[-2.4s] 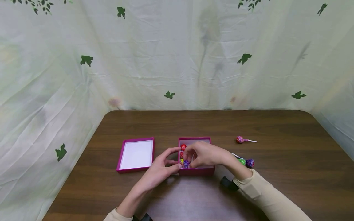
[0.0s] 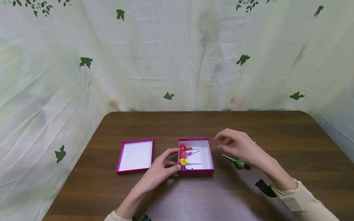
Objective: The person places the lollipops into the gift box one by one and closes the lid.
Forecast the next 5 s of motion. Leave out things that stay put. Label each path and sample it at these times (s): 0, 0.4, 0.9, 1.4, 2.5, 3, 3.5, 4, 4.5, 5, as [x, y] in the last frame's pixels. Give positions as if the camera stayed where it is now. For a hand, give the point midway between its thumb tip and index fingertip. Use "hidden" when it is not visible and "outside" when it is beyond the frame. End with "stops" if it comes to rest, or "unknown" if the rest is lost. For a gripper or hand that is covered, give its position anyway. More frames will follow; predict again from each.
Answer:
pink lollipop: [240, 141] [240, 141] [240, 141] [240, 142] [233, 143] [226, 145] [216, 145] [205, 146] [195, 147] [191, 150]
right hand: [213, 145] [228, 142] [237, 139] [235, 142] [227, 145] [222, 147] [210, 148] [199, 148] [190, 150] [187, 152]

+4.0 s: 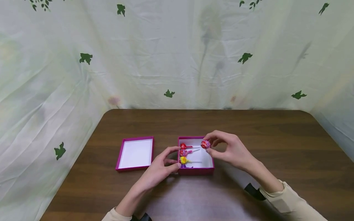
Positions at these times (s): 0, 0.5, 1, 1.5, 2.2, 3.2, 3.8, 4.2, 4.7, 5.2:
pink lollipop: [206, 145] [196, 146] [192, 149] [190, 147] [189, 149] stops
right hand: [200, 147] [190, 148] [187, 150] [186, 148] [185, 149] [186, 147] [198, 145] [214, 149] [231, 158] [232, 164]

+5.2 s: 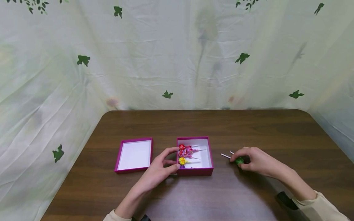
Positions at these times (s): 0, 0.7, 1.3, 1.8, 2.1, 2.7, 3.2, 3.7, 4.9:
green lollipop: [240, 161] [239, 163] [235, 162] [234, 158] [233, 155] [224, 151] [217, 148] [206, 149] [193, 154]
right hand: [230, 164] [232, 164] [229, 163] [228, 160] [226, 157] [218, 151] [211, 150] [199, 152] [186, 156]

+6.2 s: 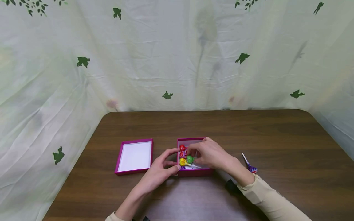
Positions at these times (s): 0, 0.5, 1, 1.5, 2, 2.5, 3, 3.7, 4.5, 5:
purple lollipop: [253, 169] [253, 169] [253, 169] [253, 169] [253, 169] [252, 171] [253, 171] [247, 170] [235, 164] [227, 162]
right hand: [186, 160] [187, 158] [193, 153] [208, 157] [230, 161] [243, 167] [246, 172] [240, 172] [228, 166] [220, 164]

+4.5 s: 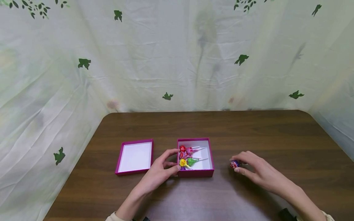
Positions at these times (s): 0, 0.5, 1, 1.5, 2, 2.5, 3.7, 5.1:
purple lollipop: [235, 165] [226, 162] [220, 159] [216, 152] [207, 148] [195, 157] [191, 165] [191, 167]
right hand: [228, 167] [220, 164] [214, 159] [210, 153] [201, 150] [189, 160] [187, 167] [189, 158]

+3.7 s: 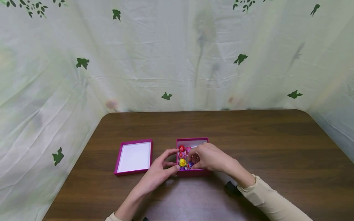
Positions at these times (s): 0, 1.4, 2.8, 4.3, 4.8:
left hand: [175, 158] [175, 158] [125, 153] [113, 161] [107, 162]
right hand: [186, 166] [188, 157] [147, 164] [141, 162] [139, 161]

